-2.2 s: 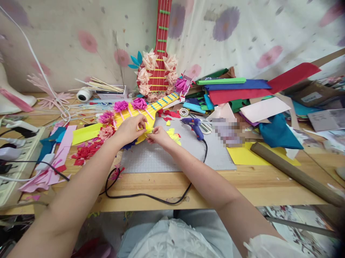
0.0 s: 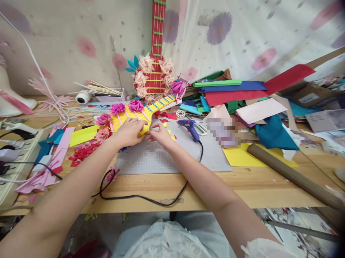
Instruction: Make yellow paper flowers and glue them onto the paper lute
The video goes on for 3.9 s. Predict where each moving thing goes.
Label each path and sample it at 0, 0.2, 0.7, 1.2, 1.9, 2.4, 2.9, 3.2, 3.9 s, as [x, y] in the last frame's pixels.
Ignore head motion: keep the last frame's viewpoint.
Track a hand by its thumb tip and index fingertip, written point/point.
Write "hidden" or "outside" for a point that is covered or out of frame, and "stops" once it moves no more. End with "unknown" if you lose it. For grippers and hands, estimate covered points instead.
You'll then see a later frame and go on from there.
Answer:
blue hot glue gun: [189, 126] [189, 126] [189, 126] [189, 126] [189, 126] [189, 126] [188, 124] [190, 120] [185, 133]
yellow paper petal: hidden hidden [172, 137] [168, 132] stops
left hand: [141, 135]/[147, 127] [139, 134]/[147, 127] [166, 134]/[172, 126] [162, 141]/[167, 129] [169, 136]/[165, 130] [168, 134]/[166, 134] [165, 134]/[163, 134] stops
right hand: [149, 133]/[153, 127] [151, 132]/[155, 127] [179, 135]/[176, 134] [171, 132]/[169, 129] [169, 131]/[173, 130] [172, 135]/[175, 133] [184, 130]/[190, 127] [186, 125]/[187, 128] [181, 137]/[183, 140]

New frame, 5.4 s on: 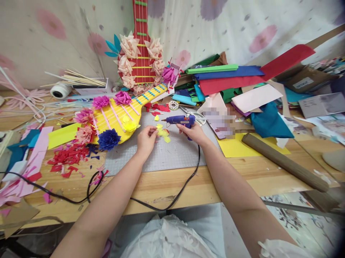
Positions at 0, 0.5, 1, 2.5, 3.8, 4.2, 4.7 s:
yellow paper petal: [160, 128] [158, 128] [155, 130] [130, 133] [129, 128] stops
left hand: [158, 131]/[157, 129] [158, 129]/[156, 128] [154, 127]/[152, 127] [116, 128]/[119, 118] [128, 131]/[133, 116] [126, 125]/[131, 111] [156, 138]/[161, 129]
right hand: [176, 124]/[180, 131] [174, 121]/[181, 121] [158, 130]/[162, 127] [136, 133]/[139, 129] [138, 126]/[141, 123] [153, 124]/[157, 120] [166, 135]/[164, 130]

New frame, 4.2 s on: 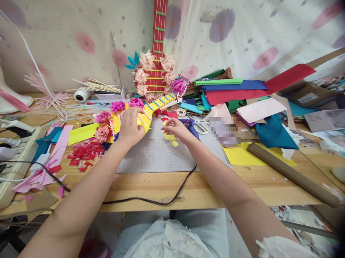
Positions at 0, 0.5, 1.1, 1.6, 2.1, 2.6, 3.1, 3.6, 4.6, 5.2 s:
left hand: [140, 127]/[146, 115] [165, 141]/[170, 133] [165, 131]/[165, 133] [170, 135]/[165, 133] [166, 134]/[161, 133] [164, 134]/[160, 133] [165, 134]/[161, 133] [166, 135]/[162, 134] [167, 135]/[163, 133] [170, 133]/[163, 133]
right hand: [164, 128]/[167, 124] [174, 139]/[172, 134] [173, 136]/[169, 133] [184, 140]/[188, 140] [184, 127]/[187, 130] [184, 136]/[189, 139] [184, 137]/[188, 139] [183, 136]/[186, 138] [183, 128]/[188, 129] [175, 135]/[179, 135]

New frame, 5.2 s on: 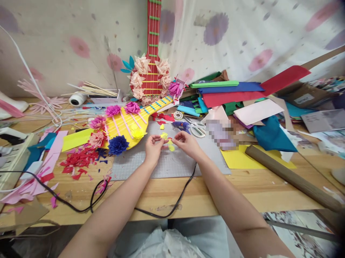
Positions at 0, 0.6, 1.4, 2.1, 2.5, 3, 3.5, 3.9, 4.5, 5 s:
yellow paper petal: [164, 136] [163, 136] [149, 137] [137, 138] [137, 136] stops
left hand: [166, 137]/[160, 137] [165, 137]/[157, 138] [120, 130]/[117, 117] [136, 142]/[137, 122] [137, 140]/[139, 120] [138, 139]/[142, 119] [136, 135]/[142, 118] [134, 135]/[140, 115] [160, 145]/[166, 136] [159, 144]/[160, 135]
right hand: [172, 139]/[176, 139] [163, 138]/[166, 138] unknown

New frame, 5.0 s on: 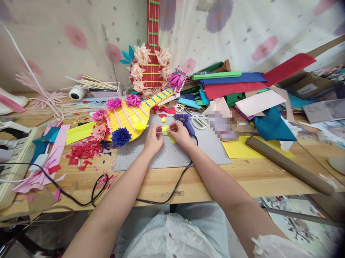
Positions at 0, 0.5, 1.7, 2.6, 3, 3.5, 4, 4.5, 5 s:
yellow paper petal: [165, 130] [166, 129] [165, 129] [165, 129] [165, 129] [165, 130] [165, 129] [165, 123] [164, 121]
left hand: [160, 137]/[162, 128] [162, 135]/[162, 126] [164, 131]/[160, 129] [163, 130]/[160, 129] [165, 131]/[161, 130] [165, 133]/[162, 130] [164, 130]/[163, 129] [165, 124]/[162, 124] [163, 123]/[163, 123]
right hand: [168, 131]/[169, 128] [171, 129]/[170, 127] [183, 122]/[184, 125] [180, 132]/[186, 135] [180, 131]/[186, 135] [181, 130]/[186, 134] [181, 123]/[185, 125] [180, 132]/[189, 132] [165, 123]/[167, 125]

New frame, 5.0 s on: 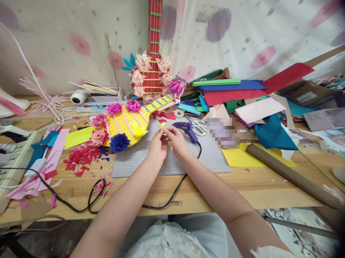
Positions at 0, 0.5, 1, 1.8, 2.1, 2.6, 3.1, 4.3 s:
yellow paper petal: [164, 128] [166, 131] [163, 134] [145, 130] [145, 130] [145, 129] [143, 129] [140, 132]
left hand: [163, 129]/[162, 129] [164, 129]/[158, 123] [151, 137]/[153, 134] [142, 131]/[143, 132] [141, 131]/[143, 132] [142, 132]/[143, 132] [141, 131]/[142, 129] [161, 141]/[165, 134]
right hand: [164, 130]/[166, 131] [168, 126]/[170, 127] [166, 133]/[168, 128] [148, 133]/[150, 127] [145, 133]/[147, 127] [148, 134]/[149, 126] [144, 135]/[145, 125] [169, 137]/[166, 130]

